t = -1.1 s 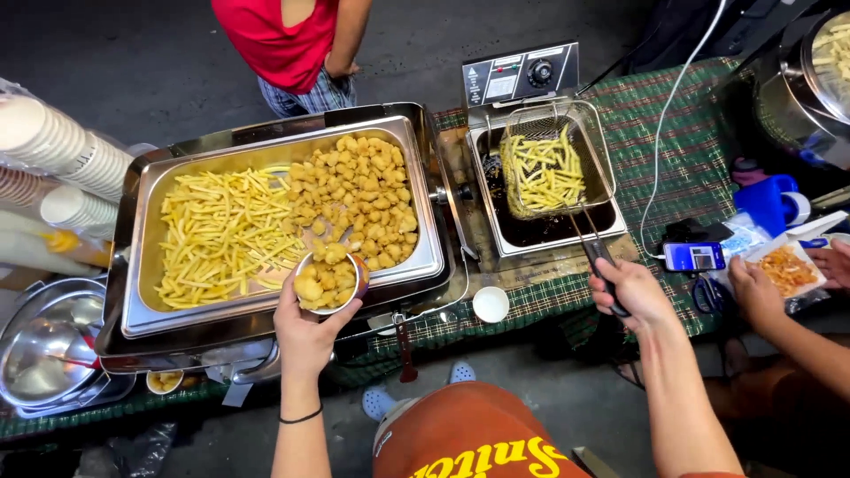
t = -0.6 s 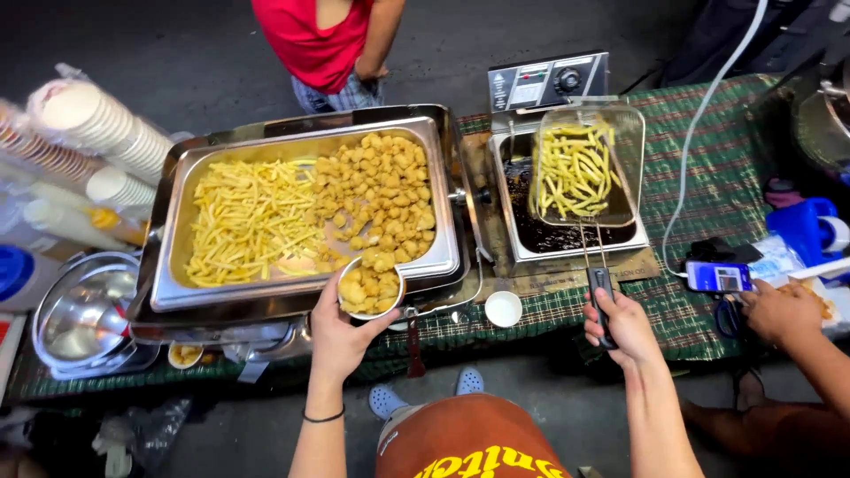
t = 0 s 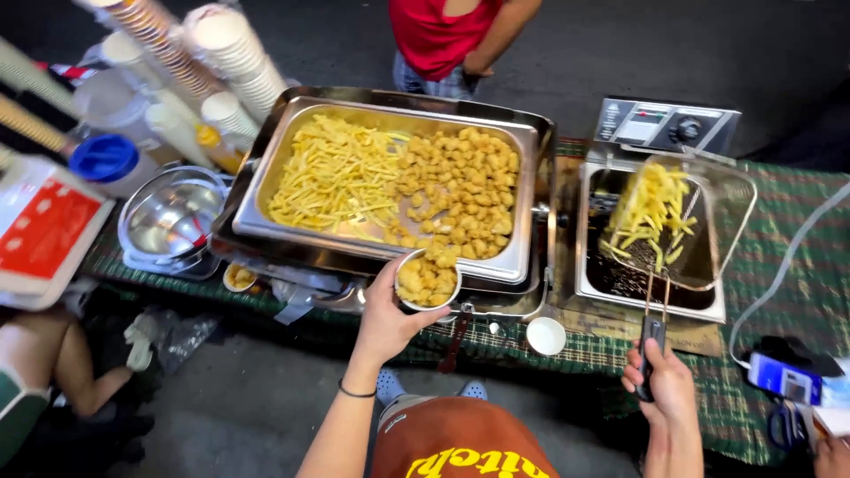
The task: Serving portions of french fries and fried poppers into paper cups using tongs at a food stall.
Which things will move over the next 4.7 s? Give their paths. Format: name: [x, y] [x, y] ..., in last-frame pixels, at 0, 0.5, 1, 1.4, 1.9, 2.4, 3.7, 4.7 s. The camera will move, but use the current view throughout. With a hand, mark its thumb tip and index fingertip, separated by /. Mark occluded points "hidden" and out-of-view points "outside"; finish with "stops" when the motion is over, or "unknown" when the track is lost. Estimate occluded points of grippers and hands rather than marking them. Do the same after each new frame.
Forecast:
paper cup of fried poppers: [428, 280] [421, 284] [421, 284] [418, 287] [422, 283] [423, 285] [450, 285] [599, 359]
wire fryer basket with fries: [675, 220] [670, 224] [660, 213] [675, 210] [672, 222] [679, 208] [670, 214] [743, 207]
left hand: [448, 307]/[421, 255] [441, 312]/[410, 257] [444, 315]/[414, 259] [438, 313]/[410, 261] [442, 314]/[415, 262] [442, 313]/[414, 262] [472, 321]/[440, 261] [607, 384]/[589, 338]
right hand: [649, 338]/[639, 343] [668, 327]/[656, 332] [655, 322]/[643, 326] [650, 330]/[636, 334] [649, 328]/[638, 337] [642, 329]/[629, 333] [650, 336]/[635, 340] [716, 369]/[699, 370]

